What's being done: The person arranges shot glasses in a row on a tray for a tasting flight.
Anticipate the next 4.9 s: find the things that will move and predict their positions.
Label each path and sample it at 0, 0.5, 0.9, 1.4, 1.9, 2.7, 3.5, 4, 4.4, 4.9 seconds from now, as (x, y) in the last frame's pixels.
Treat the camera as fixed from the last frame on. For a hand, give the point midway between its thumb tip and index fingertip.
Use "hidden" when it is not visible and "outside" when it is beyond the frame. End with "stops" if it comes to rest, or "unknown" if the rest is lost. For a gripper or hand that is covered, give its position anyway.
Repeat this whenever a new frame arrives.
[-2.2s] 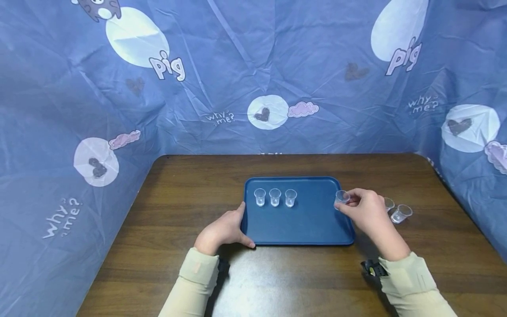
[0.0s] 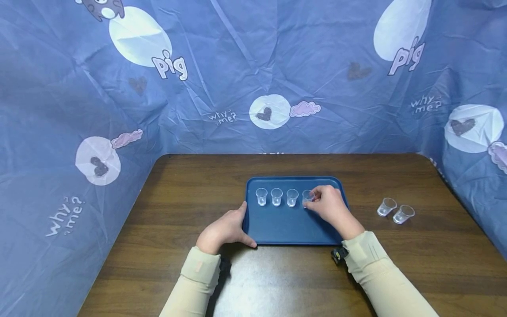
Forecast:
right hand: (302, 198) (305, 197) (317, 194) (336, 191) (365, 191) (394, 199) (399, 207) (396, 212) stops

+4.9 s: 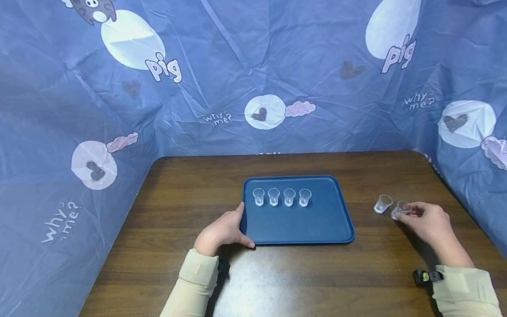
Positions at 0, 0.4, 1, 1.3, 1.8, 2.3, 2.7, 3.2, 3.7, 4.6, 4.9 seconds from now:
clear plastic shot glass: (400, 210) (403, 207) (406, 197) (399, 195) (387, 191) (368, 194) (350, 194) (331, 196) (322, 199) stops
right hand: (390, 210) (393, 206) (395, 197) (389, 194) (377, 192) (359, 193) (342, 194) (326, 196) (316, 198) (314, 198) (318, 195)

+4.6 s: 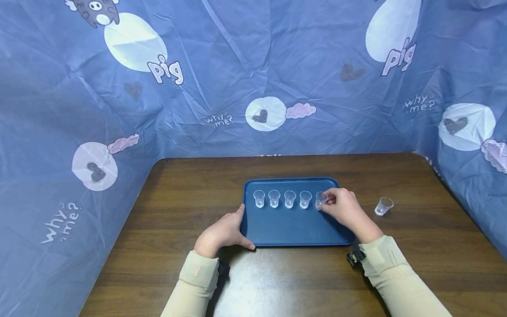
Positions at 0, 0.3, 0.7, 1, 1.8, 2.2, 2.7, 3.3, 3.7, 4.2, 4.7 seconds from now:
clear plastic shot glass: (384, 206) (384, 206) (384, 206) (384, 206) (384, 206) (384, 206) (384, 206) (382, 206) (370, 201) (344, 200) (337, 202)
right hand: (315, 200) (318, 197) (333, 192) (348, 189) (374, 189) (379, 194) (377, 202) (373, 205) (361, 200) (336, 200) (330, 200)

